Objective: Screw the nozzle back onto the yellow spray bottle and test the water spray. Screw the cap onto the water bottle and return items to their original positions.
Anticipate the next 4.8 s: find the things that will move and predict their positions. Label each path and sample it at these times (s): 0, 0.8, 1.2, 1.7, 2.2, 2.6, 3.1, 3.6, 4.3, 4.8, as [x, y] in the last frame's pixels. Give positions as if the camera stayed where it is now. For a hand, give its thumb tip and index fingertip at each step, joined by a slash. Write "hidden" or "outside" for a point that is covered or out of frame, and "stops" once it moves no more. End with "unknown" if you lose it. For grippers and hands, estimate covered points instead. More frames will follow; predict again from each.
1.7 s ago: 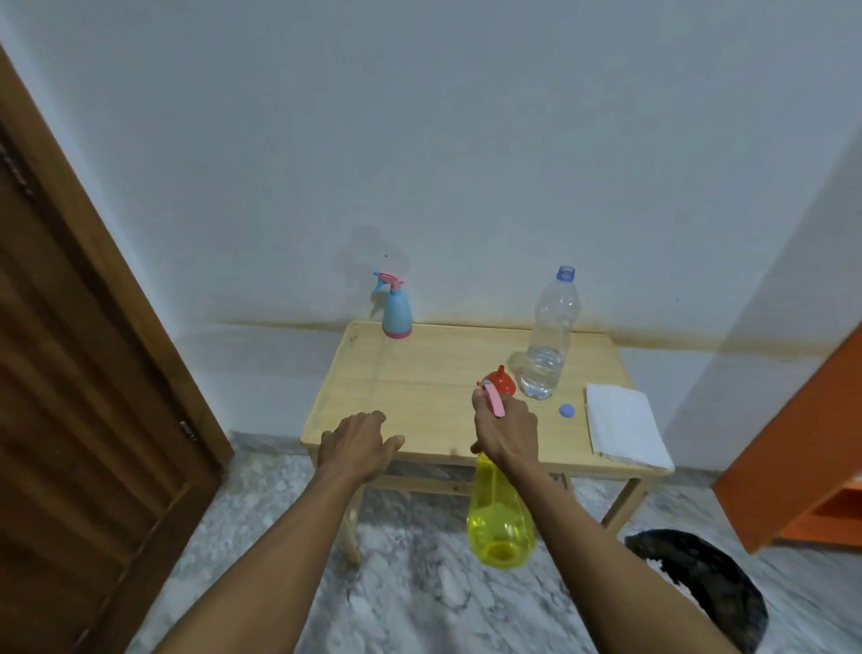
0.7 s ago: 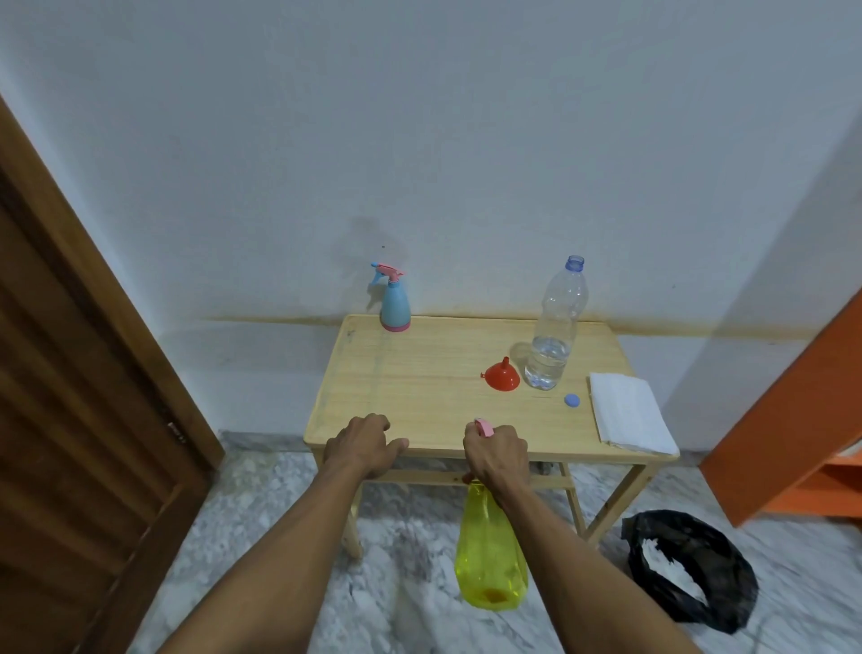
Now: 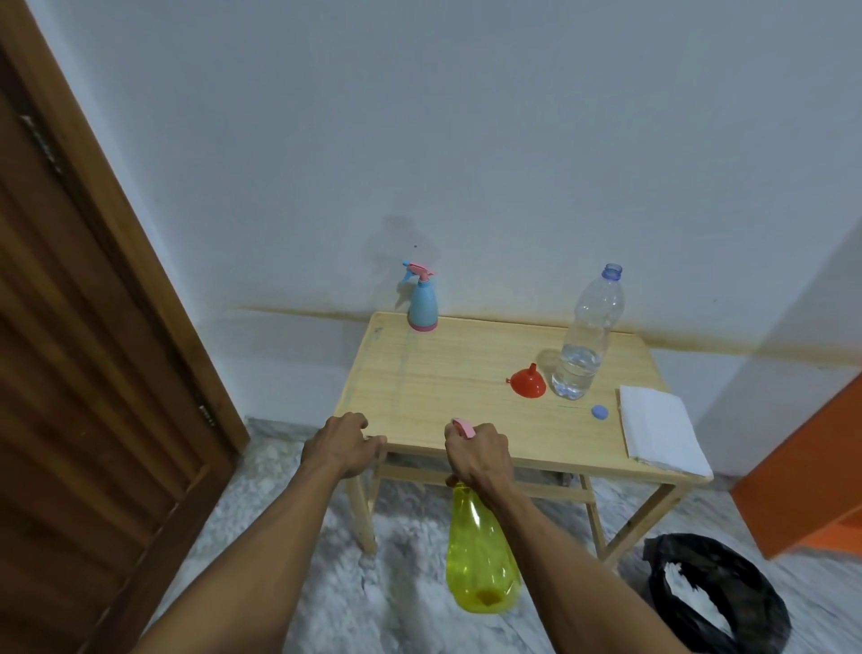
yellow spray bottle: [478, 539] [504, 418] [483, 364] [488, 298] [476, 307] [476, 312] [479, 309] stops
blue bottle cap: [599, 411] [599, 411] [599, 411] [599, 411] [599, 411] [599, 411] [599, 411] [599, 411] [606, 389] [612, 373]
left hand: [384, 433]/[362, 421] [490, 456]/[492, 396] [486, 386]/[475, 345] [495, 304]/[487, 275] [488, 309]/[471, 295] [488, 312]/[471, 299] [486, 314]/[464, 300] [486, 339]/[474, 325] [622, 297]/[590, 274] [621, 297]/[590, 284]
right hand: [452, 426]/[457, 454] [508, 314]/[501, 337] [472, 299]/[481, 288] [492, 260]/[496, 254] [481, 277]/[488, 271] [481, 281]/[487, 275] [487, 284]/[503, 266] [519, 339]/[518, 330] [606, 394]/[607, 391] [615, 368]/[614, 364]

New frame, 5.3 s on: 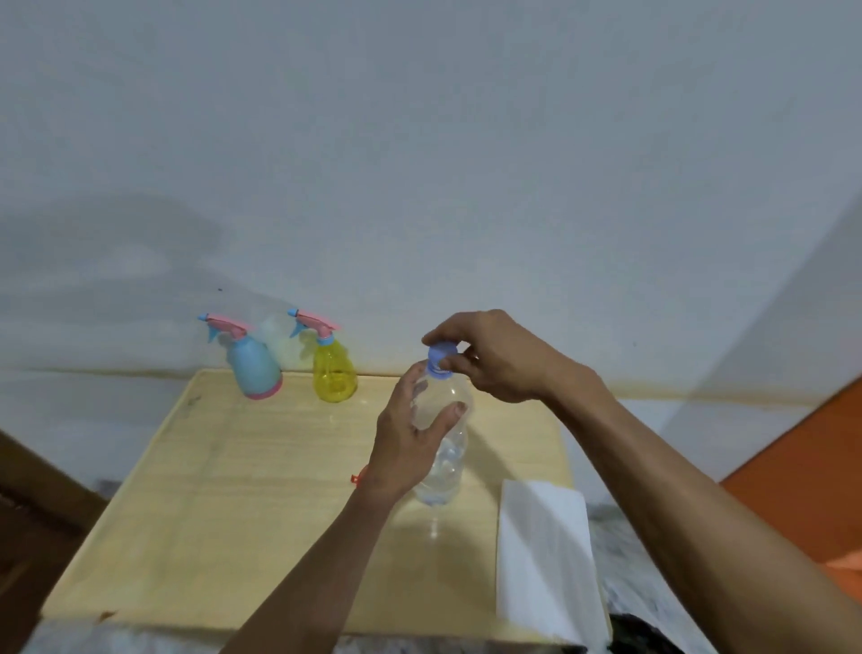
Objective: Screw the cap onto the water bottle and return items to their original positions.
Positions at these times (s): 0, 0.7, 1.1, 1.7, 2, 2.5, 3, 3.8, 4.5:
blue bottle cap: [442, 355] [437, 361] [435, 356] [434, 351] [436, 352] [440, 350] [456, 353] [447, 360] [494, 293]
clear plastic water bottle: [442, 429] [440, 436] [441, 436] [441, 436] [442, 435] [441, 432] [442, 428] [440, 416] [474, 360]
red funnel: [358, 477] [358, 477] [358, 477] [358, 477] [358, 477] [358, 477] [358, 477] [388, 485] [397, 403]
left hand: [459, 404]/[428, 364] [458, 405]/[428, 364] [459, 403]/[426, 361] [458, 405]/[437, 361] [462, 405]/[438, 362] [463, 401]/[431, 363] [399, 426]/[374, 377] [385, 477]/[381, 466] [391, 390]/[388, 383]
right hand: [445, 352]/[426, 336] [458, 357]/[429, 354] [444, 359]/[439, 351] [438, 354]/[452, 355] [436, 360]/[444, 354] [432, 359]/[444, 350] [445, 371]/[451, 334] [413, 418]/[457, 352] [457, 338]/[503, 285]

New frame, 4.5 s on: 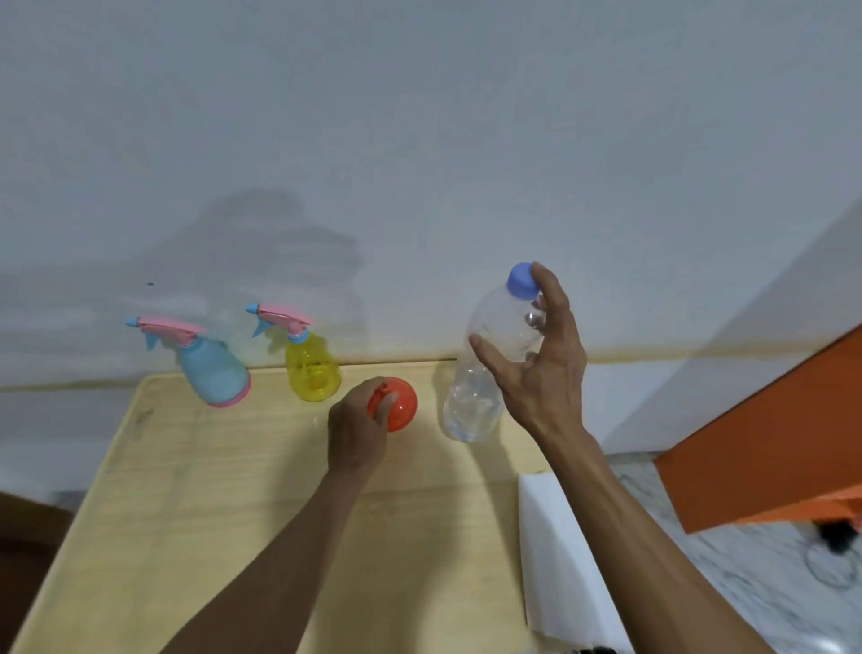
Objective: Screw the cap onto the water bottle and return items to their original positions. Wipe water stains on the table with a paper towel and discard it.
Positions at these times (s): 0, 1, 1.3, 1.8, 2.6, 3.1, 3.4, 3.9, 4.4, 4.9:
blue bottle cap: [523, 281] [503, 235] stops
clear plastic water bottle: [490, 357] [485, 302] [483, 303] stops
red funnel: [395, 403] [418, 371] [417, 374] stops
white paper towel: [559, 564] [559, 564] [559, 564] [559, 564] [559, 564] [566, 537] [562, 534] [573, 546] stops
left hand: [389, 393]/[383, 384] [417, 367]/[409, 362] [417, 370]/[406, 358] [398, 386]/[390, 364] [533, 516]/[542, 492] [547, 501]/[554, 488] [547, 504]/[552, 491] [580, 532]/[588, 522] [566, 532]/[577, 521] [561, 536]/[576, 538]
right hand: [476, 340]/[534, 269] [470, 287]/[516, 227] [462, 290]/[514, 230] [488, 334]/[539, 295] [596, 599]/[609, 595] [579, 571]/[585, 573] [584, 569]/[595, 568] [592, 569]/[586, 575] [572, 572]/[589, 573] [576, 577]/[571, 574]

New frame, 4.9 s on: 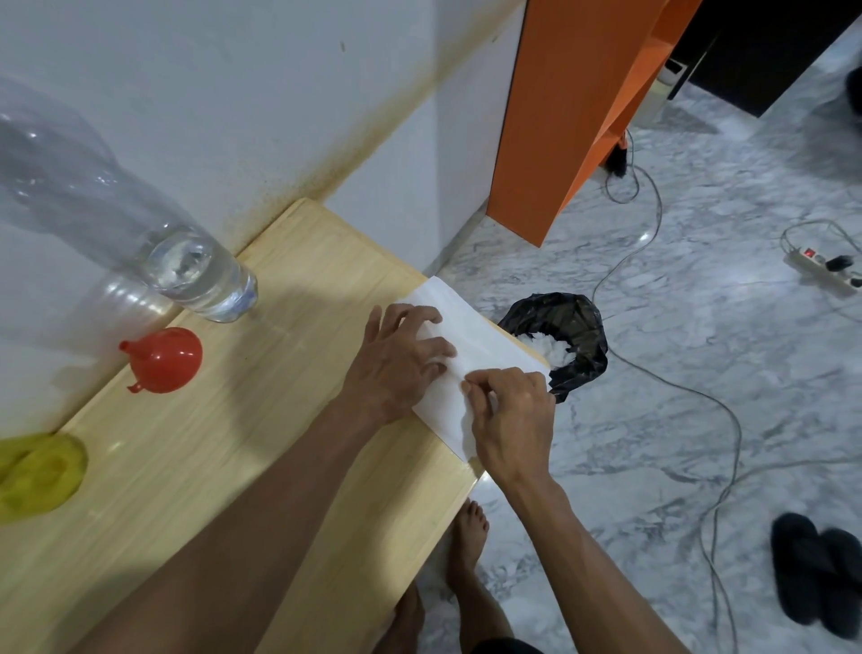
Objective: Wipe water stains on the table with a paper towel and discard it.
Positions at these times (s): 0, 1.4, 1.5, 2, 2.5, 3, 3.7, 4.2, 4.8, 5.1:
white paper towel: [461, 353] [457, 346] [456, 344] [448, 345] [384, 308] [356, 320] [227, 407] [242, 432] [253, 426] [234, 446]
left hand: [437, 363]/[449, 352] [431, 375]/[429, 369] [433, 366]/[429, 363] [412, 304]/[408, 309] [331, 288]/[340, 280] [293, 301]/[308, 292] [122, 439]/[153, 422] [165, 457]/[180, 416] [192, 461]/[194, 408] [173, 488]/[175, 431]
right hand: [472, 384]/[467, 386] [448, 388]/[472, 372] [452, 391]/[464, 385] [479, 311]/[468, 344] [421, 271]/[414, 299] [372, 313]/[366, 319] [224, 441]/[194, 419] [203, 468]/[236, 410] [210, 471]/[244, 414] [187, 497]/[219, 433]

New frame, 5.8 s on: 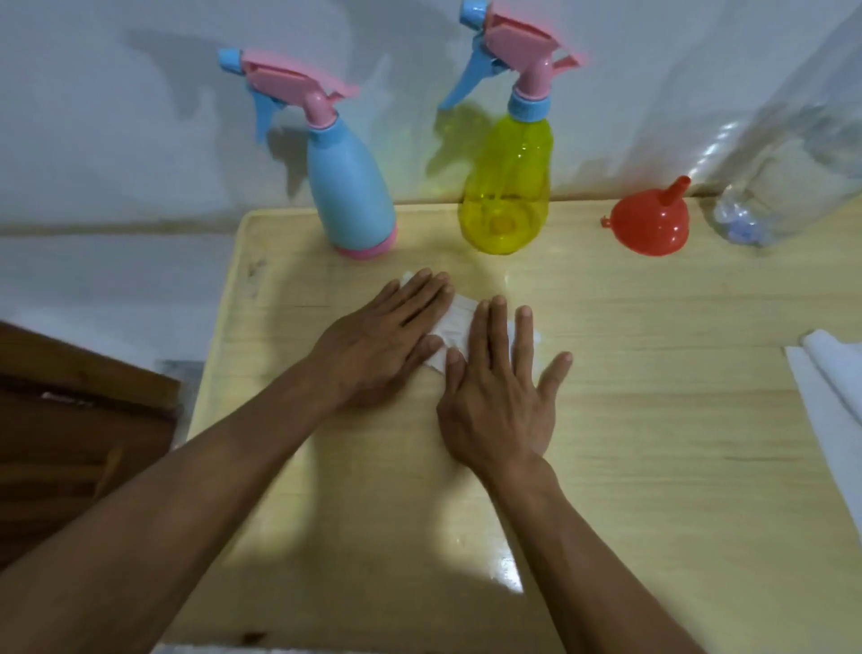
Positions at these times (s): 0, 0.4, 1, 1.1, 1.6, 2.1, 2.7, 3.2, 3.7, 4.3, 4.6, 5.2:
white paper towel: [459, 328] [349, 326] [366, 405] [390, 415] [553, 428] [689, 427] [583, 463] [382, 466] [365, 559] [616, 610] [734, 613] outside
left hand: [439, 336]/[446, 283] [335, 347]/[330, 295] [363, 430]/[328, 385] [391, 443]/[355, 402] [564, 464]/[516, 415] [691, 466]/[655, 409] [552, 478]/[554, 420] [344, 492]/[360, 424] [347, 598]/[331, 528] [607, 649]/[567, 576] outside/[683, 581] outside
right hand: [459, 348]/[489, 303] [358, 348]/[370, 293] [389, 411]/[354, 362] [417, 420]/[373, 372] [589, 437]/[528, 389] [728, 452]/[684, 391] [599, 504]/[620, 441] [388, 501]/[410, 436] [400, 595]/[374, 510] [688, 650]/[614, 556] [804, 652]/[737, 560] outside

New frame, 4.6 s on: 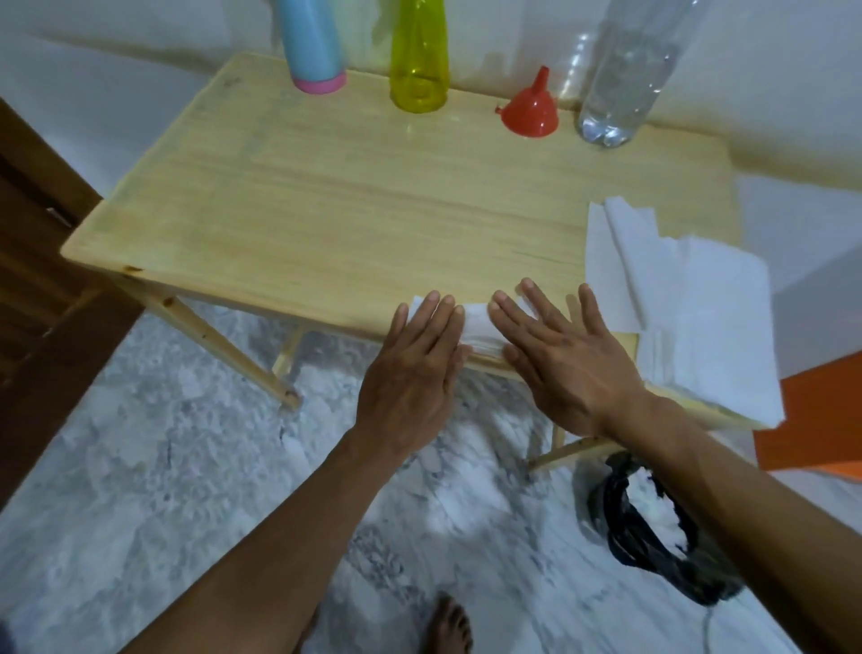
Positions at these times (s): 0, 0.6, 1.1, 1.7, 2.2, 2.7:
white paper towel: [477, 326] [568, 369] outside hidden outside outside
left hand: [459, 343]/[454, 310] [529, 368]/[529, 357] outside unknown
right hand: [510, 347]/[495, 301] [609, 378]/[587, 343] outside unknown

